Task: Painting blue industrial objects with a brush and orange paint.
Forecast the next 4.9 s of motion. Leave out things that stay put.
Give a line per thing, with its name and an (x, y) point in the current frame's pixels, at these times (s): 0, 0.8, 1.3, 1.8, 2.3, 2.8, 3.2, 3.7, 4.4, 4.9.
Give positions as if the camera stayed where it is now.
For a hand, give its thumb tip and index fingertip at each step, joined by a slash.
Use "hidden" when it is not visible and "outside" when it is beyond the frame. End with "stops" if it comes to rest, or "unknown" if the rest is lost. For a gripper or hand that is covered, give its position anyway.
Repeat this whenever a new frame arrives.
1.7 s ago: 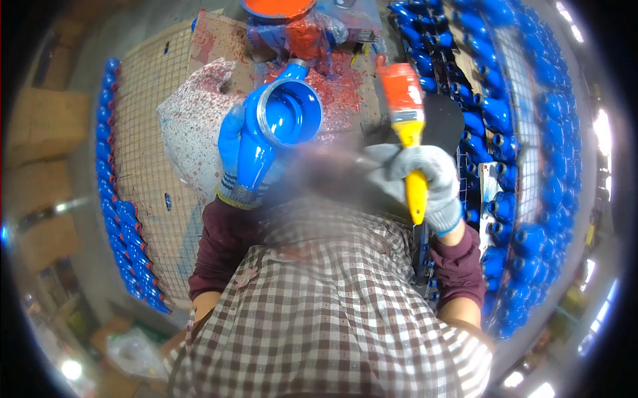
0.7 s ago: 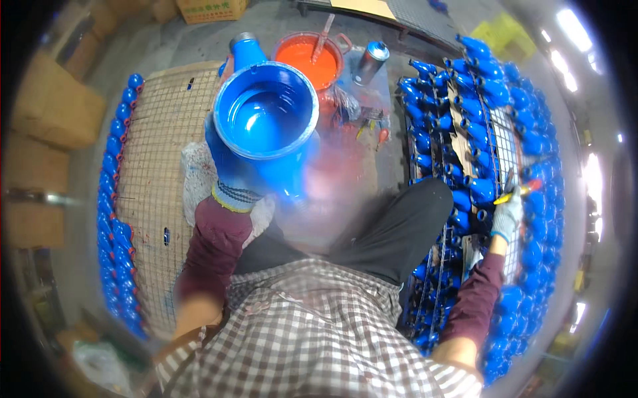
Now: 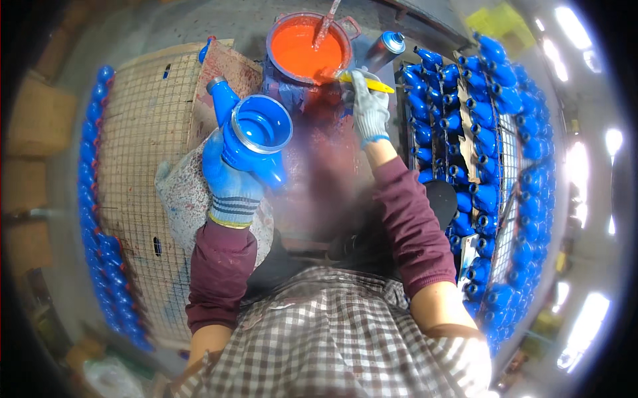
yellow-handled paintbrush: (357, 81) (416, 155) (435, 185) (411, 262) (412, 209) (417, 133) (391, 141) (412, 175) (428, 152) (393, 164)
blue valve housing: (253, 134) (294, 194) (343, 230) (300, 192) (299, 212) (325, 219) (329, 216) (321, 226) (324, 225) (332, 216)
left hand: (208, 133)/(242, 110) (284, 209)/(276, 167) (353, 245)/(349, 211) (319, 213)/(293, 174) (280, 198)/(320, 191) (334, 237)/(319, 182) (334, 235)/(329, 184) (280, 202)/(312, 191) (332, 244)/(320, 183) (326, 233)/(331, 187)
right hand: (357, 74)/(353, 74) (421, 151)/(416, 139) (397, 179)/(407, 172) (378, 254)/(399, 244) (408, 212)/(416, 199) (389, 143)/(391, 136) (365, 153)/(375, 139) (405, 176)/(411, 168) (439, 146)/(428, 141) (359, 179)/(376, 161)

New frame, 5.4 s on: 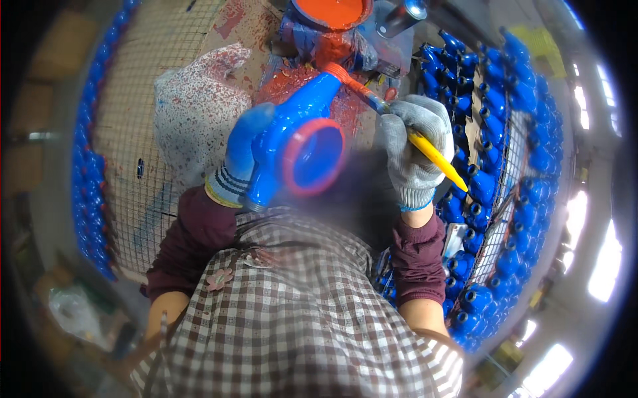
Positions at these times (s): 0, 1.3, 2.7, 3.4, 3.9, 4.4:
yellow-handled paintbrush: (404, 129) (401, 79) (386, 97) (422, 102) (394, 113) (399, 126)
blue valve housing: (297, 144) (334, 162) (290, 173) (182, 47) (115, 137) (98, 130)
left hand: (263, 112)/(295, 111) (316, 179)/(349, 154) (276, 125)/(311, 143) (153, 47)/(205, 24) (119, 135)/(102, 138) (114, 122)/(108, 116)
right hand: (375, 118)/(391, 108) (376, 82)/(386, 83) (414, 97)/(398, 81) (443, 109)/(424, 104) (412, 113)/(397, 124) (417, 128)/(400, 133)

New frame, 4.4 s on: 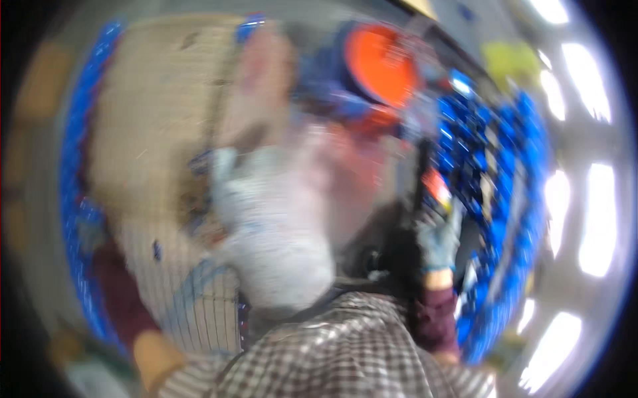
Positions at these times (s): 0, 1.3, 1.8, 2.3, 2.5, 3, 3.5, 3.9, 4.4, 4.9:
yellow-handled paintbrush: (441, 197) (506, 307) (538, 280) (435, 164) (424, 138) (403, 97) (466, 181) (492, 209) (480, 283) (477, 241)
blue valve housing: (88, 214) hidden (95, 235) stops
blue valve housing: hidden (503, 302) (481, 303) (385, 198) (359, 185) (339, 179) (377, 218) (423, 262) (396, 229) (400, 256)
left hand: (105, 202)/(95, 194) (455, 362)/(457, 356) (505, 273)/(482, 262) (363, 167)/(413, 181) (320, 168)/(360, 160) (300, 176)/(332, 147) (381, 242)/(369, 190) (421, 274)/(434, 247) (414, 251)/(395, 203) (395, 235)/(427, 252)
right hand: (456, 198)/(442, 204) (495, 305)/(501, 304) (526, 301)/(533, 289) (438, 160)/(423, 153) (451, 144)/(427, 133) (402, 92)/(397, 92) (479, 182)/(466, 168) (475, 207)/(477, 200) (459, 281)/(479, 273) (475, 245)/(486, 233)

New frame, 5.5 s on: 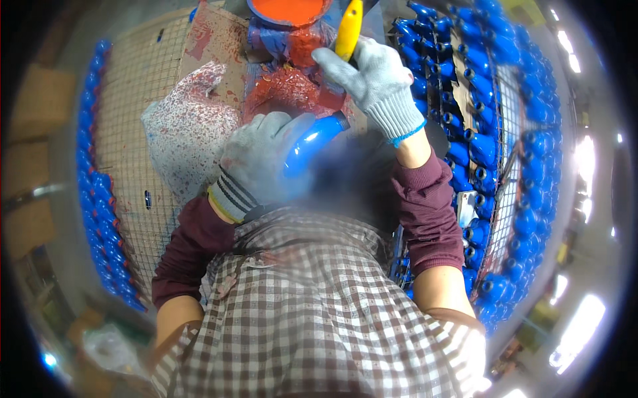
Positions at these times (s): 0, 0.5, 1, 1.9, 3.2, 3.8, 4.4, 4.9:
yellow-handled paintbrush: (345, 48) (384, 98) (336, 81) (367, 58) (370, 78) (387, 73) (367, 93) (393, 70)
blue valve housing: (309, 149) (291, 141) (297, 160) (327, 155) (331, 164) (129, 90) (102, 163) hidden
left hand: (303, 170)/(306, 115) (304, 159)/(283, 103) (242, 143)/(279, 141) (314, 175)/(336, 141) (251, 195)/(299, 127) (113, 89)/(126, 72) (108, 162)/(96, 164) (184, 110)/(171, 102)
right hand: (322, 56)/(338, 59) (353, 91)/(363, 87) (333, 98)/(332, 89) (341, 69)/(354, 67) (400, 75)/(379, 64) (405, 74)/(389, 82) (385, 88)/(370, 101) (434, 75)/(408, 62)

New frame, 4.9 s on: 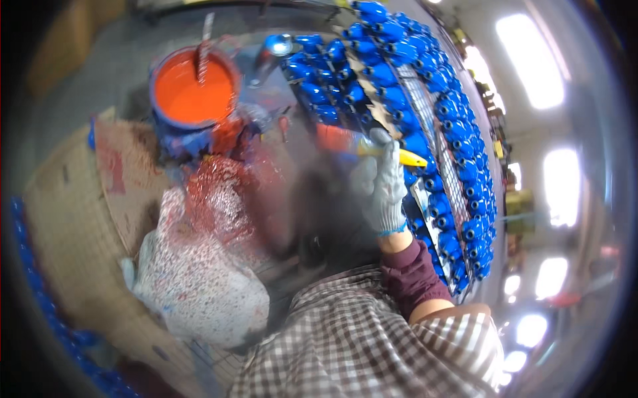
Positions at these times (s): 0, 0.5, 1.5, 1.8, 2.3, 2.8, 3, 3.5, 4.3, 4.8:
yellow-handled paintbrush: (369, 148) (409, 50) (371, 133) (290, 97) (265, 103) (377, 169) (381, 168) (412, 234) (381, 190) (348, 151)
blue valve housing: hidden (425, 62) (359, 243) (265, 224) (220, 232) (335, 265) (363, 264) (329, 251) (313, 262) (344, 253)
left hand: (134, 238)/(114, 234) (127, 329)/(113, 330) (284, 226)/(314, 193) (213, 237)/(236, 194) (163, 246)/(215, 185) (323, 252)/(292, 232) (344, 260)/(341, 239) (331, 242)/(285, 218) (279, 243)/(295, 217) (323, 261)/(309, 218)
right hand: (409, 146)/(377, 135) (385, 51)/(399, 43) (371, 135)/(351, 124) (300, 87)/(286, 89) (268, 97)/(263, 96) (367, 170)/(365, 154) (353, 179)/(357, 168) (384, 233)/(401, 228) (392, 188)/(383, 173) (333, 176)/(332, 156)

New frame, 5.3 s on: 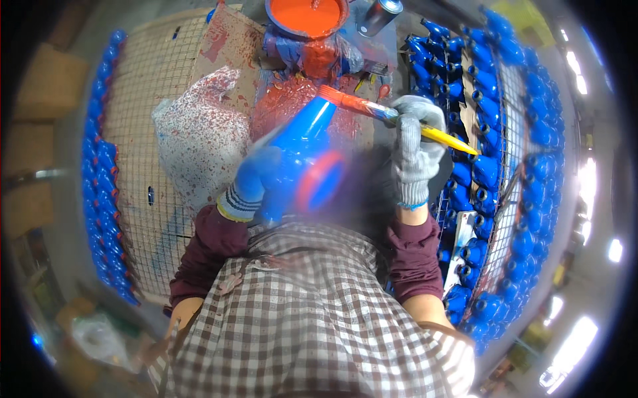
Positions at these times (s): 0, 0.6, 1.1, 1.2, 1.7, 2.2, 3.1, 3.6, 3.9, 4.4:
yellow-handled paintbrush: (399, 119) (400, 84) (385, 75) (387, 79) (411, 140) (354, 106) (394, 146) (392, 118) (397, 96) (364, 101)
blue valve housing: (299, 159) (324, 167) (335, 167) (335, 168) (313, 155) (293, 193) (313, 145) (290, 139) (288, 124) (292, 118)
left hand: (270, 158)/(294, 137) (291, 124)/(330, 128) (325, 185)/(348, 159) (325, 185)/(348, 158) (316, 183)/(317, 124) (273, 154)/(298, 153) (306, 168)/(324, 131) (268, 143)/(292, 94) (271, 125)/(288, 81) (302, 134)/(291, 81)
right hand: (391, 118)/(398, 112) (422, 90)/(405, 82) (359, 82)/(371, 86) (359, 87)/(370, 89) (400, 138)/(413, 136) (381, 99)/(362, 88) (362, 126)/(382, 126) (376, 123)/(402, 115) (397, 101)/(421, 96) (337, 90)/(354, 75)

